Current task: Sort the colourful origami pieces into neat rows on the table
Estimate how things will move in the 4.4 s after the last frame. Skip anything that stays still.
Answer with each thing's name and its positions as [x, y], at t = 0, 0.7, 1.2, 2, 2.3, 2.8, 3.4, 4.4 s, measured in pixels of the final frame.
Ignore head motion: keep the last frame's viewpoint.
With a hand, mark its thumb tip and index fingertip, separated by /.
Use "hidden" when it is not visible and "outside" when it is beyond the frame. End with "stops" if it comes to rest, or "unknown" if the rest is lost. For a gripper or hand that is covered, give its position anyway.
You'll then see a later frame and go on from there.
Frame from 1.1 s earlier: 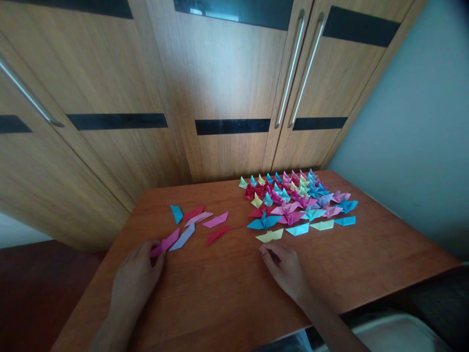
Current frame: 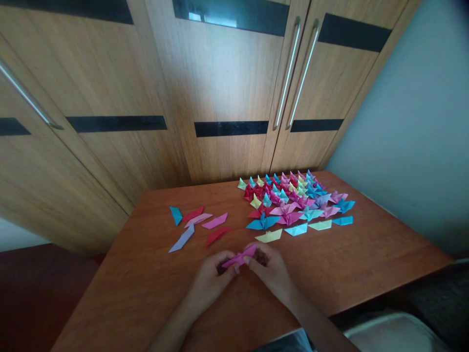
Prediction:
magenta origami boat: [240, 257] [283, 238] [340, 236] [339, 230] stops
lavender origami boat: [182, 239] [182, 239] [182, 239] [182, 239] [182, 239] [182, 239] [184, 238] [231, 254]
left hand: [239, 264]/[240, 271] [225, 258]/[229, 261] [219, 257]/[223, 261] [221, 258]/[225, 262] [221, 257]/[225, 261] [220, 257]/[225, 260] [185, 244]/[180, 236] [232, 257]/[234, 258]
right hand: [245, 258]/[243, 254] [290, 238]/[287, 235] [352, 236]/[359, 231] [338, 244]/[344, 232] [338, 243]/[344, 230] [326, 243]/[324, 239] [263, 258]/[263, 267] [241, 259]/[238, 252]

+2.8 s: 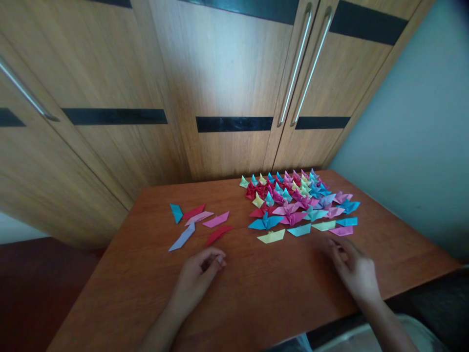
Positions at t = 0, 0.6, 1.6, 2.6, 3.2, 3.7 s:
lavender origami boat: [183, 237] [184, 237] [233, 255] [282, 247] [321, 241] [318, 237]
left hand: [222, 258]/[226, 260] [185, 243]/[180, 235] [234, 258]/[236, 259] [220, 252]/[224, 252] [206, 251]/[212, 249] [207, 252]/[212, 250]
right hand: [331, 245]/[328, 240] [265, 259]/[265, 268] [243, 260]/[240, 252] [295, 244]/[290, 244] [328, 250]/[331, 237] [315, 254]/[317, 239]

